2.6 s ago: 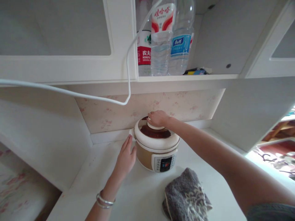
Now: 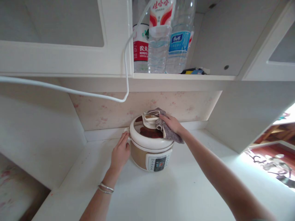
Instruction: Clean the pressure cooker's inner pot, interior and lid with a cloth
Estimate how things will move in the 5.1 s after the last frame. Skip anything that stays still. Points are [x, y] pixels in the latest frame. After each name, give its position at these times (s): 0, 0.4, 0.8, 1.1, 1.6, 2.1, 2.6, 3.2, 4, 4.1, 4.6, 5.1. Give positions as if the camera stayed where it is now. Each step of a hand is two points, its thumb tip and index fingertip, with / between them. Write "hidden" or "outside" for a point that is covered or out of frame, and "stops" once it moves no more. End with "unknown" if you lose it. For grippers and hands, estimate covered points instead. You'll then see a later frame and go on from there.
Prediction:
gray patterned cloth: hidden [148, 138] [133, 125] [136, 134] [165, 129] [168, 124] [162, 132] [145, 145] [163, 146] [166, 145] [171, 139] [175, 147]
left hand: [127, 143]/[129, 132] [127, 144]/[129, 136] [124, 144]/[128, 141] [125, 145]/[127, 143] [125, 143]/[129, 132] [126, 143]/[129, 132] [156, 146]/[159, 135] [150, 157]/[150, 153] [182, 146]/[182, 132] [179, 163]/[186, 155] [184, 145]/[188, 137] [181, 147]/[187, 141]

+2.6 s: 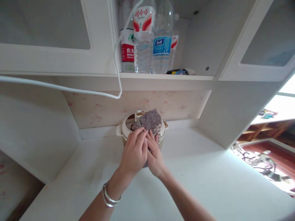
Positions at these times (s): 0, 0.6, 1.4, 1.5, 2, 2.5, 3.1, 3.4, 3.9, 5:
gray patterned cloth: [148, 128] [136, 141] [151, 141] [156, 141] [161, 136] [162, 141] [139, 140] [141, 160] [161, 141] [190, 187]
left hand: [141, 140]/[145, 130] [139, 152]/[139, 148] [167, 141]/[168, 128] [165, 157]/[172, 149] [172, 141]/[176, 134] [167, 141]/[173, 137] [143, 151]/[147, 145] [140, 172]/[148, 173] [172, 147]/[175, 145] [191, 177]/[189, 166]
right hand: [144, 146]/[142, 134] [189, 169]/[187, 167] [183, 171]/[180, 171] [183, 172]/[180, 171] [186, 173]/[182, 172] [185, 174]/[181, 173] [181, 175]/[178, 174] [182, 175]/[178, 174] [183, 176]/[178, 174] [195, 185]/[189, 178]

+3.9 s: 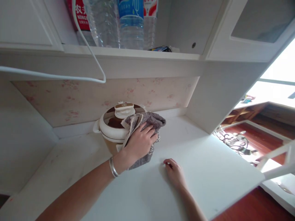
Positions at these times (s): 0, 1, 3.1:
gold and white pressure cooker: [118, 144] [118, 144] [150, 133]
brown and white cooker lid: [122, 119] [122, 119] [150, 112]
gray patterned cloth: [143, 134] [174, 175] [181, 173]
left hand: [154, 140]/[158, 137] [175, 166]/[174, 155] [132, 122]/[135, 124]
right hand: [168, 165]/[163, 164] [179, 172]/[174, 166] [194, 184]/[193, 178]

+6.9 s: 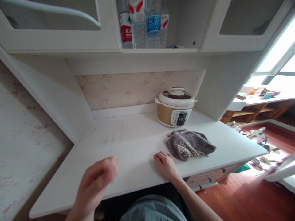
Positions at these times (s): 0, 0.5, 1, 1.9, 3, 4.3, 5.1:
left hand: [106, 166]/[105, 177] [126, 156]/[121, 164] [125, 157]/[120, 166] [123, 156]/[119, 165] [129, 155]/[123, 164] [134, 156]/[131, 149] [134, 155]/[131, 148]
right hand: [156, 156]/[156, 162] [155, 157]/[155, 164] [155, 154]/[155, 160] [154, 154]/[154, 158] [152, 154]/[155, 159] [149, 155]/[150, 148] [149, 155]/[151, 148]

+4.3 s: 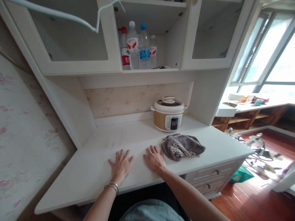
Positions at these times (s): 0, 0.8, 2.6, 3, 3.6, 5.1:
gold and white pressure cooker: [168, 119] [168, 119] [168, 117] [167, 117] [149, 120] [107, 126]
brown and white cooker lid: [169, 104] [169, 104] [168, 103] [167, 104] [149, 106] [105, 112]
gray patterned cloth: [182, 147] [182, 147] [182, 147] [182, 147] [182, 147] [173, 146]
left hand: [132, 157]/[129, 151] [132, 156]/[129, 150] [153, 109]/[156, 103] [151, 109]/[153, 104] [130, 112]/[135, 105] [98, 149]/[96, 144]

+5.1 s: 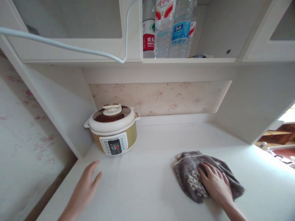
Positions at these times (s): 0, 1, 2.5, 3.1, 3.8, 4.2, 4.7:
gray patterned cloth: [205, 175] [109, 185] [100, 183] stops
left hand: [100, 170]/[99, 161] [86, 190]/[94, 184] [149, 160]/[153, 161] stops
right hand: [199, 169]/[200, 164] [160, 160]/[157, 160] [149, 165]/[149, 172] stops

